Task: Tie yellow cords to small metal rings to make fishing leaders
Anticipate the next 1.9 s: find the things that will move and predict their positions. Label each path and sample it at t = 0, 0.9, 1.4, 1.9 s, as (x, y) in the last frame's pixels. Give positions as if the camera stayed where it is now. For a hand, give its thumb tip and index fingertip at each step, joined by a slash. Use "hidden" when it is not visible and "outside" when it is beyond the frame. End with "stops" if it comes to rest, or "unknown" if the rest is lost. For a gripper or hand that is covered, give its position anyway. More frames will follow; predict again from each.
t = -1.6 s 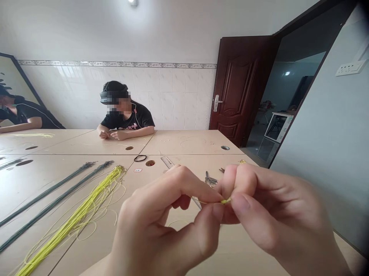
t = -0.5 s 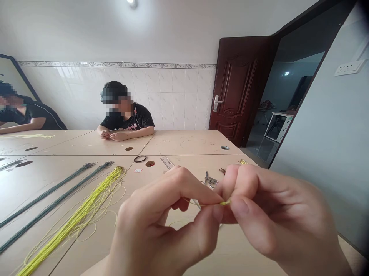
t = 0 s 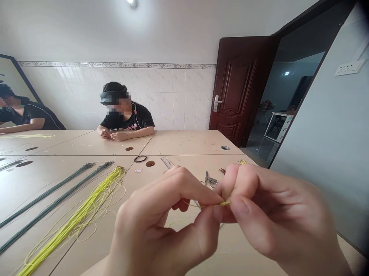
left hand: (197, 205)/(213, 217) (199, 202)/(213, 216) (198, 205)/(214, 220) (209, 207)/(210, 225)
right hand: (219, 210)/(247, 225) (225, 205)/(249, 230) (228, 203)/(249, 229) (229, 193)/(242, 227)

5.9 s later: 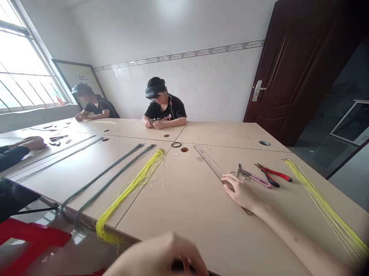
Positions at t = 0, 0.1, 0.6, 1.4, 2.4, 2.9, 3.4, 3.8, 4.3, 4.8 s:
yellow cord with small metal ring: hidden hidden hidden hidden hidden (159, 131) (180, 93) (223, 186) (233, 169) (259, 162)
left hand: (197, 247)/(198, 248) (181, 184)/(181, 186) (165, 158)/(165, 155) (167, 158)/(167, 156) (173, 152)/(172, 151) (152, 70)/(150, 71) (190, 22)/(204, 30) (245, 137)/(245, 146) (239, 143)/(244, 151) (250, 158)/(252, 165)
right hand: (222, 185)/(220, 181) (223, 185)/(221, 182) (225, 187)/(222, 182) (224, 186)/(222, 182) (224, 186)/(222, 182) (224, 186)/(222, 182) (224, 186)/(222, 182) (225, 182)/(224, 177) (256, 147)/(248, 150) (266, 161)/(262, 163)

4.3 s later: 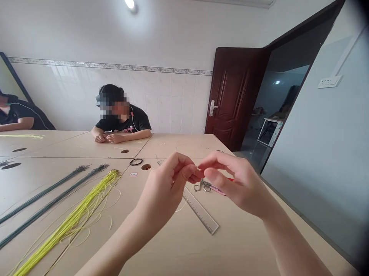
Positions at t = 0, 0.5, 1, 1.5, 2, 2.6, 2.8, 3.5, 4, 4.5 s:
yellow cord with small metal ring: (183, 199) (205, 191) (211, 193) (207, 183) (206, 184) (196, 174) (198, 174) (193, 170) (196, 172) (198, 176)
red and black pliers: (229, 184) (229, 184) (229, 184) (229, 184) (229, 184) (223, 181) (222, 177) (255, 165) (217, 177) (218, 178)
left hand: (190, 166)/(194, 175) (198, 186)/(199, 194) (209, 187)/(215, 196) (209, 184)/(211, 198) (209, 184)/(211, 199) (198, 175)/(198, 189) (200, 175)/(200, 189) (194, 170)/(197, 182) (193, 173)/(197, 185) (194, 177)/(197, 189)
right hand: (203, 171)/(198, 173) (211, 189)/(208, 191) (218, 181)/(215, 187) (216, 188)/(212, 188) (213, 187)/(215, 201) (217, 175)/(218, 175) (214, 169)/(215, 169) (222, 188)/(221, 172) (222, 174)/(219, 177) (224, 172)/(219, 176)

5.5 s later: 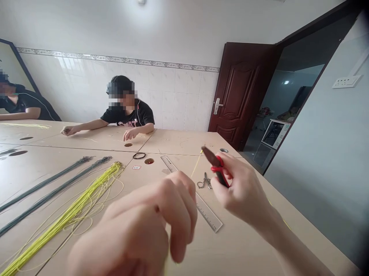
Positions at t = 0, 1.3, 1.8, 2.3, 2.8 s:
yellow cord with small metal ring: (195, 167) (202, 155) (205, 158) (208, 161) (207, 162)
red and black pliers: (216, 165) (221, 172) (226, 175) hidden hidden
right hand: (218, 176)/(219, 180) (220, 174)/(222, 172) (208, 148)/(204, 154) (210, 162)/(206, 167) (211, 163)/(207, 169)

